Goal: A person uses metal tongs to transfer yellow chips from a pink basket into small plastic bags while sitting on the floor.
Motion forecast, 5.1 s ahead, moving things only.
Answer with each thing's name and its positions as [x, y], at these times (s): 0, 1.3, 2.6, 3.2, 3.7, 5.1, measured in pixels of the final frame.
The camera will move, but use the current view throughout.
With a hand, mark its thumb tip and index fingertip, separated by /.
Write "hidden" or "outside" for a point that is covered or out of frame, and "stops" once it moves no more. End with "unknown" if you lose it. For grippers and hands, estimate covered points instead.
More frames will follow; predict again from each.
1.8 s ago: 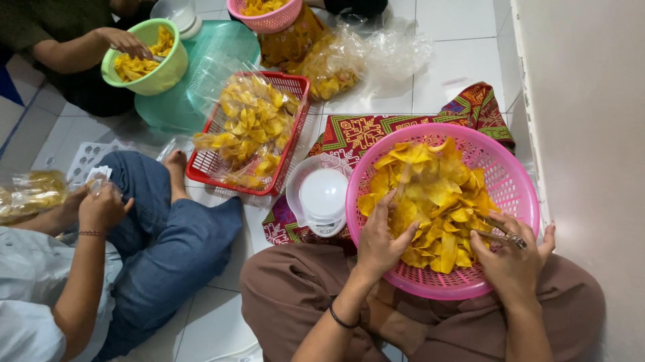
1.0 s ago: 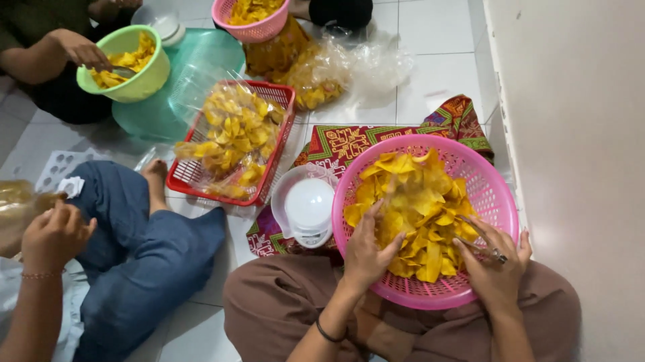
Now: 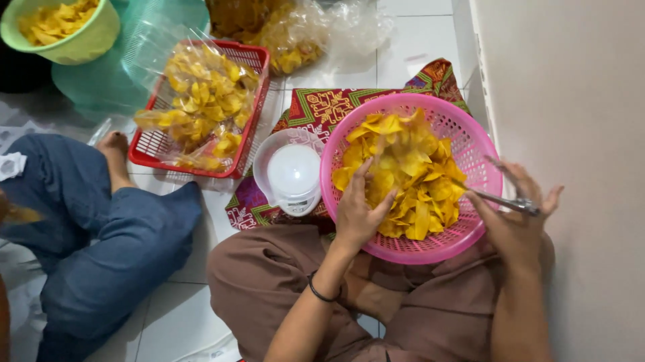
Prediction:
metal tongs: [498, 199] [550, 200] [562, 159] [495, 189] stops
small clear plastic bag with chips: [395, 161] [407, 170] [394, 165] [318, 140] [307, 150] [307, 150]
left hand: [395, 194]/[370, 160] [399, 202]/[380, 160] [400, 199]/[380, 153] [317, 159]/[298, 133] [323, 225]/[303, 203] [323, 216]/[313, 199]
right hand: [466, 198]/[501, 164] [499, 191]/[530, 173] [534, 168]/[567, 143] [466, 196]/[477, 175] stops

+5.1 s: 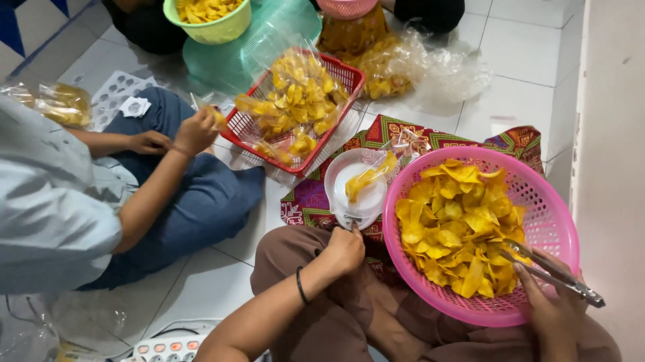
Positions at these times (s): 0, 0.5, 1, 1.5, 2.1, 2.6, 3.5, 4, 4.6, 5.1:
metal tongs: [552, 271] [550, 269] [546, 266] [594, 285] [572, 275] [567, 278] [567, 275] [563, 274] [582, 288] [530, 350]
small clear plastic bag with chips: [373, 173] [373, 173] [373, 173] [373, 173] [373, 173] [381, 171] [367, 168] [295, 122] [308, 147] [308, 147]
left hand: [358, 240]/[354, 221] [360, 231]/[353, 216] [359, 235]/[352, 219] [352, 245]/[349, 223] [363, 277]/[359, 235] [376, 188]/[368, 158] [380, 147]/[377, 147] [290, 102]/[285, 107] [303, 140]/[283, 125] [475, 356]/[471, 289]
right hand: [517, 270]/[535, 251] [518, 269]/[538, 253] [514, 265]/[535, 249] [563, 276]/[580, 264] [538, 267]/[559, 255] [534, 270]/[554, 258] [533, 266]/[554, 254] [531, 265]/[551, 253] [543, 279]/[574, 264] outside/[513, 310]

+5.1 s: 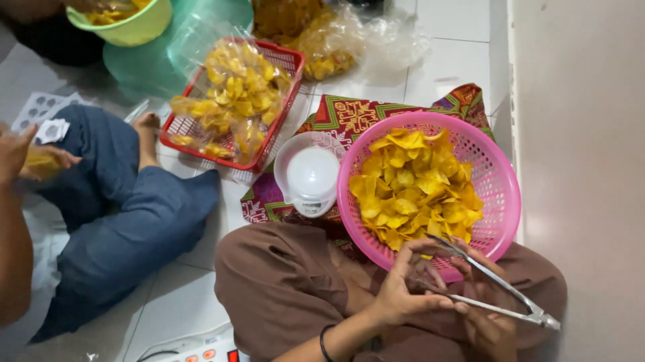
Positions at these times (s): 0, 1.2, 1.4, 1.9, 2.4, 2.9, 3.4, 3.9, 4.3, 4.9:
metal tongs: [494, 290] [563, 134] [532, 126] hidden hidden hidden hidden [505, 157] [501, 157] [513, 149]
left hand: [445, 306]/[433, 245] [441, 284]/[444, 247] [443, 283]/[445, 260] unknown
right hand: [455, 311]/[475, 256] [533, 165]/[544, 149] [512, 141]/[519, 139] [496, 144]/[504, 141] [526, 197]/[534, 189] [512, 180]/[523, 172] [499, 159]/[510, 153] [500, 172]/[517, 165] [497, 172]/[501, 175] [506, 165]/[507, 167]

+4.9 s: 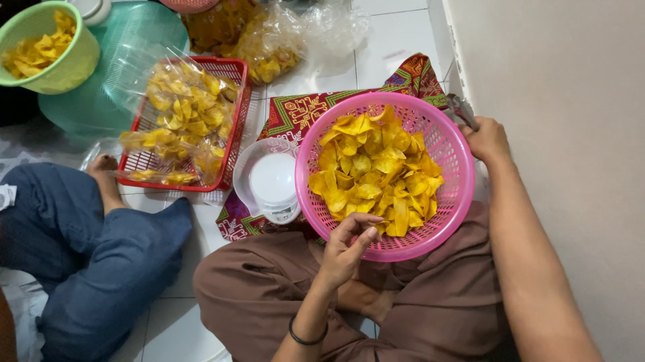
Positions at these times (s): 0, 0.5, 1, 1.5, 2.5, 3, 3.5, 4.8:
metal tongs: [465, 113] [493, 107] [560, 140] [588, 125] [478, 106] [504, 119] [469, 281] [387, 266]
empty clear plastic bag: hidden [471, 140] [503, 151] [494, 154] [394, 181] [385, 186] [396, 290] [382, 197]
left hand: [376, 230]/[383, 219] [376, 230]/[383, 219] [475, 170]/[442, 129] [445, 172]/[444, 173] [366, 226]/[367, 203] [355, 235]/[360, 221] [364, 295]/[365, 291] [375, 254]/[373, 224]
right hand: [461, 130]/[464, 132] [481, 129]/[483, 129] [517, 149]/[516, 145] [549, 131]/[552, 128] [490, 126]/[490, 126] [498, 139]/[506, 137] [459, 292]/[420, 265] [383, 269]/[379, 245]

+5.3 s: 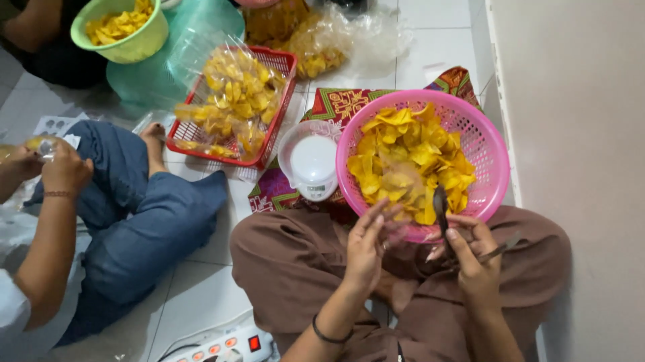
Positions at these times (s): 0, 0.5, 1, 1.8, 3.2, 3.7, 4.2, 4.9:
metal tongs: [464, 236] [466, 238] [451, 247] [487, 242] [487, 244] [520, 258] [539, 264] [482, 242]
empty clear plastic bag: [401, 196] [404, 179] [406, 189] [424, 199] [431, 259] [433, 264] [445, 256] [417, 179]
left hand: [381, 221]/[387, 201] [393, 200]/[389, 166] [396, 205]/[400, 173] [408, 212]/[415, 200] [426, 272]/[428, 268] [424, 284]/[434, 277] [410, 274]/[422, 246] [401, 217]/[403, 181]
right hand: [451, 237]/[449, 218] [447, 266]/[448, 221] [443, 269]/[438, 234] [463, 249]/[459, 228] [455, 273]/[460, 254] [466, 262]/[478, 244] [477, 258]/[497, 245] [468, 272]/[481, 230]

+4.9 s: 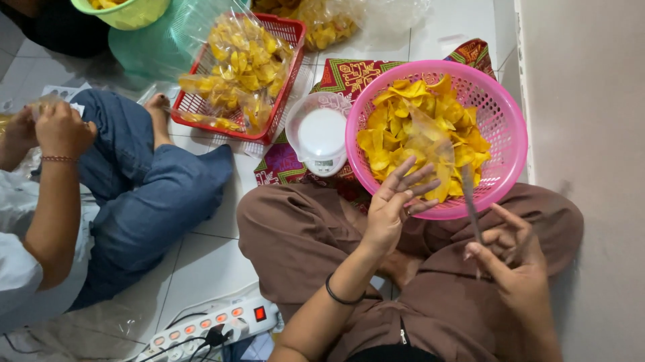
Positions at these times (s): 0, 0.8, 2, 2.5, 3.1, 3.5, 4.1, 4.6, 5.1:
metal tongs: [494, 221] [470, 220] [496, 222] [482, 228] [499, 227] [510, 220] [454, 231] [445, 223] [448, 224]
empty clear plastic bag: [428, 156] [430, 151] [441, 185] [435, 147] [440, 171] [459, 178] [403, 220] [401, 213] [394, 220]
left hand: [410, 194]/[414, 158] [413, 193]/[414, 159] [431, 211]/[440, 197] [425, 185]/[432, 155] [433, 208]/[440, 167] [445, 232]/[455, 197] [371, 234]/[401, 191] [416, 224]/[420, 200] [396, 220]/[428, 205]
right hand: [477, 252]/[493, 209] [461, 257]/[504, 196] [487, 250]/[502, 210] [472, 264]/[528, 206] [483, 257]/[547, 214] [492, 246]/[562, 206] [452, 271]/[478, 211] [440, 260]/[469, 209] [446, 264]/[473, 207]

